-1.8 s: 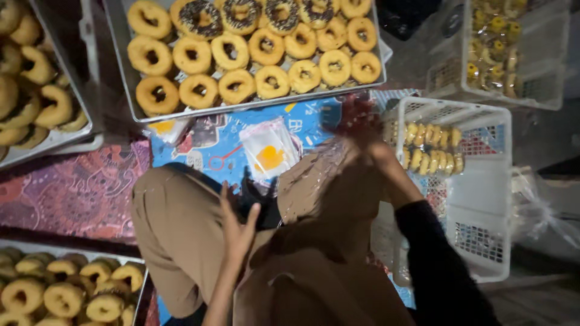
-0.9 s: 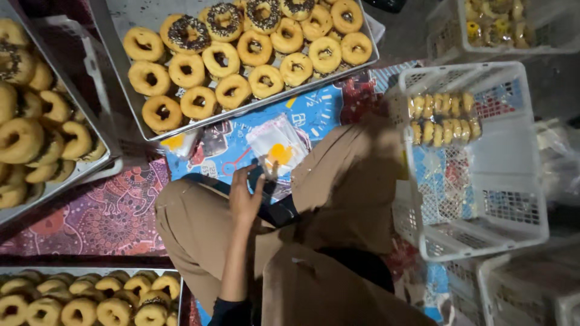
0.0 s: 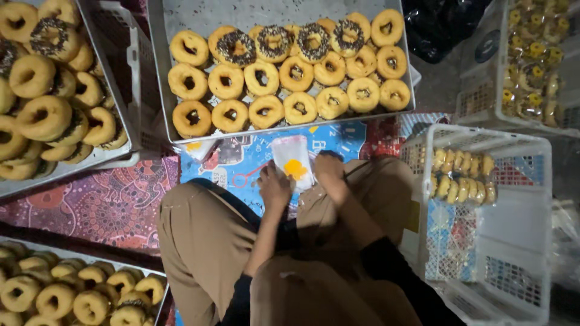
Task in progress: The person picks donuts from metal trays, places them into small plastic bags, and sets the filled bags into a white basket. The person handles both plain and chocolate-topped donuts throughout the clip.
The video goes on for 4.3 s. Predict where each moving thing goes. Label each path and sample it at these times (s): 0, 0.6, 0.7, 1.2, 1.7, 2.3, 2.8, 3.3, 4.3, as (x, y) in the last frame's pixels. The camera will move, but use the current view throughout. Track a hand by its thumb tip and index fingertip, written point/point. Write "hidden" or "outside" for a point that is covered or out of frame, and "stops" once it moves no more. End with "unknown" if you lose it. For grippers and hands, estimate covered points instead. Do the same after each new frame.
chocolate sprinkle donut: (349, 37) (349, 37) (349, 37) (349, 37) (351, 32) (267, 185) (289, 191) (320, 227) (230, 195)
small clear bag with yellow logo: (292, 163) (290, 162) (314, 165) (224, 169) (228, 163) (263, 183) (289, 188) (316, 222) (230, 195)
left hand: (292, 173)/(272, 151) (295, 158)/(290, 152) (312, 163)/(314, 157) (224, 161)/(223, 154) (202, 164)/(215, 144) (244, 179)/(239, 144) (266, 181)/(256, 163) (314, 250)/(308, 243) (223, 201)/(221, 209)
right hand: (314, 155)/(315, 154) (301, 171)/(298, 168) (315, 179)/(303, 173) (362, 137)/(370, 114) (337, 52)/(359, 34) (283, 205)/(286, 170) (305, 191)/(302, 187) (323, 232)/(323, 222) (272, 172)/(278, 173)

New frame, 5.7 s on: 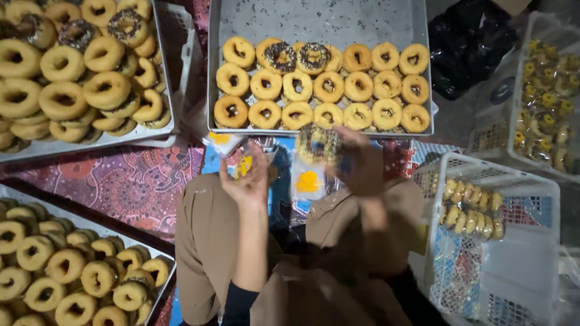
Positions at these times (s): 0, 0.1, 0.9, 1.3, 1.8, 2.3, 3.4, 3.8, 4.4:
chocolate sprinkle donut: (317, 146) (305, 191) (276, 185) (339, 215) (307, 227) (242, 215) (258, 185) (264, 173) (264, 173)
chocolate sprinkle donut: (313, 57) (313, 57) (313, 57) (313, 57) (313, 57) (313, 57) (313, 57) (320, 86) (241, 164)
small clear bag with yellow logo: (243, 166) (256, 167) (275, 180) (333, 210) (304, 222) (242, 215) (258, 185) (264, 173) (264, 173)
small clear bag with yellow logo: (309, 177) (309, 177) (309, 177) (309, 177) (309, 177) (309, 177) (250, 162) (221, 147) (242, 166)
left hand: (220, 161)/(240, 150) (234, 164)/(251, 154) (274, 175)/(262, 151) (325, 225)/(320, 217) (293, 232)/(293, 225) (231, 215)/(229, 217) (232, 152)/(236, 149) (197, 151)/(212, 141) (240, 161)/(244, 132)
right hand: (322, 160)/(341, 123) (310, 207)/(338, 178) (304, 193)/(336, 150) (351, 211)/(356, 191) (350, 249)/(354, 243) (256, 210)/(255, 216) (304, 140)/(304, 117) (310, 117)/(324, 83) (267, 185)/(273, 163)

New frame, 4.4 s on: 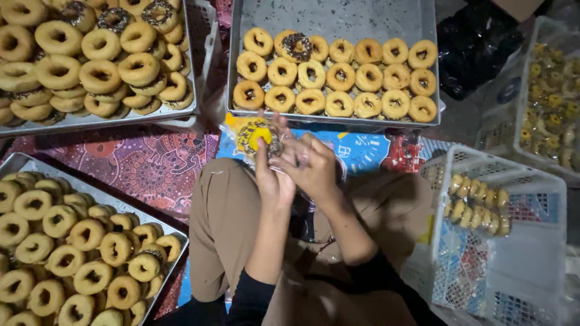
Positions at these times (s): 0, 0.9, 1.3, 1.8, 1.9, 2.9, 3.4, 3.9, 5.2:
chocolate sprinkle donut: (258, 140) (336, 187) (275, 180) (281, 163) (280, 162) (450, 248) hidden hidden hidden
chocolate sprinkle donut: (295, 46) (295, 46) (295, 46) (295, 46) (295, 46) (295, 46) (295, 46) (295, 46) (303, 72)
small clear bag with yellow logo: (259, 140) (342, 193) (276, 176) (281, 162) (281, 161) (452, 248) hidden hidden hidden
small clear bag with yellow logo: (317, 164) (317, 164) (317, 164) (317, 164) (317, 164) (317, 164) (317, 164) (315, 169) (234, 153)
left hand: (256, 140)/(261, 116) (318, 199)/(318, 187) (260, 155)/(259, 154) (272, 159)/(264, 154) (274, 148)/(273, 140) (294, 199)/(305, 177) (274, 187)/(288, 183) (324, 203)/(320, 181) (219, 159)/(231, 150)
right hand: (280, 165)/(287, 143) (352, 205)/(351, 186) (290, 171)/(287, 165) (277, 170)/(284, 175) (276, 158)/(293, 167) (438, 239)/(448, 240) (439, 226)/(445, 218) (313, 156)/(315, 150) (303, 105)/(313, 76)

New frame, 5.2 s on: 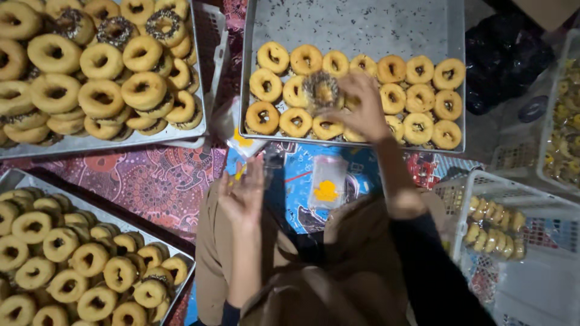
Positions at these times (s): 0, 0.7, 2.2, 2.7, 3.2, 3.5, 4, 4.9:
chocolate sprinkle donut: (322, 91) (304, 199) (279, 201) (290, 189) stops
chocolate sprinkle donut with plain underside: (295, 122) (295, 122) (295, 122) (295, 122) (289, 117) (301, 188) (285, 182) (298, 190)
small clear bag with yellow logo: (242, 170) (301, 195) (279, 201) (290, 189) stops
small clear bag with yellow logo: (327, 183) (327, 183) (324, 183) (349, 183) (232, 173) (253, 163) (261, 175) (284, 184)
left hand: (226, 175)/(238, 165) (294, 186)/(277, 162) (261, 198)/(257, 201) (354, 203)/(360, 189) (209, 167)/(216, 163) (233, 163)/(240, 158) (252, 182)/(274, 149) (279, 182)/(290, 159)
right hand: (319, 123)/(330, 92) (321, 212)/(327, 198) (318, 189)/(317, 182) (346, 195)/(344, 184) (283, 128)/(307, 114) (304, 195)/(314, 163) (287, 196)/(299, 166) (318, 198)/(331, 193)

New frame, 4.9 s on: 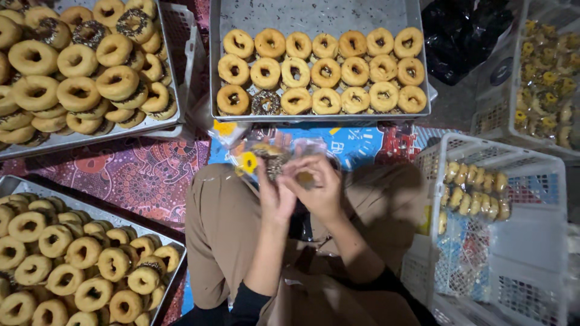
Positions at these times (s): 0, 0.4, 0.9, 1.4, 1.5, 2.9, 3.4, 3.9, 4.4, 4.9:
chocolate sprinkle donut with plain underside: (269, 161) (299, 200) (276, 201) (253, 202) (255, 202) (271, 172) stops
golden brown chocolate-topped donut: (233, 100) (233, 100) (233, 100) (233, 100) (233, 100) (233, 100) (233, 100) (242, 104) (267, 166) (282, 169)
small clear bag with yellow logo: (260, 161) (299, 196) (308, 198) (253, 200) (255, 199) (271, 172) stops
small clear bag with yellow logo: (307, 162) (307, 162) (307, 162) (307, 162) (307, 162) (306, 170) (273, 153) (206, 161) (263, 161) (279, 166)
left hand: (257, 161)/(267, 141) (306, 179)/(298, 169) (309, 214)/(304, 206) (236, 165)/(237, 165) (234, 157)/(236, 159) (273, 178)/(261, 164) (262, 159)/(256, 148) (184, 166)/(192, 159) (242, 161)/(255, 140) (274, 164)/(274, 150)
right hand: (290, 168)/(302, 161) (316, 178)/(315, 164) (321, 213)/(319, 200) (313, 183)/(299, 154) (288, 182)/(278, 161) (303, 167)/(305, 169) (285, 186)/(280, 165) (240, 120)/(256, 99) (276, 187)/(281, 155) (295, 172)/(298, 157)

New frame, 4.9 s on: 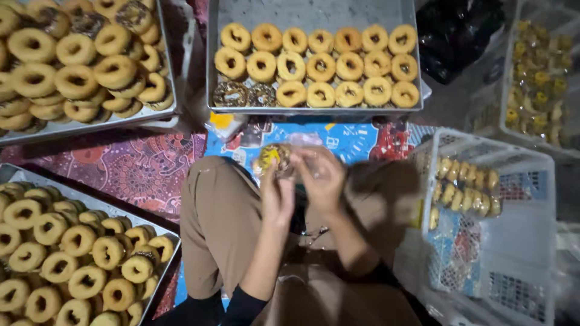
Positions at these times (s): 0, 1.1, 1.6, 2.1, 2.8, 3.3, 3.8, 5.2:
golden brown chocolate-topped donut: (275, 160) (266, 161) (242, 216) (231, 186) (267, 171) (459, 233) hidden hidden
small clear bag with yellow logo: (274, 159) (264, 156) (239, 204) (228, 180) (273, 165) (463, 231) hidden hidden
small clear bag with yellow logo: (302, 162) (302, 162) (302, 162) (302, 162) (302, 162) (302, 162) (302, 162) (238, 151)
left hand: (268, 157)/(269, 143) (241, 143)/(243, 143) (218, 191)/(219, 191) (219, 192)/(218, 197) (253, 161)/(255, 163) (337, 193)/(342, 186) (258, 184)/(272, 184) (226, 142)/(231, 138)
right hand: (289, 163)/(291, 149) (279, 151)/(275, 146) (259, 186)/(259, 188) (252, 196)/(253, 201) (259, 173)/(269, 159) (440, 224)/(469, 235) (437, 225)/(453, 233) (289, 130)/(286, 113)

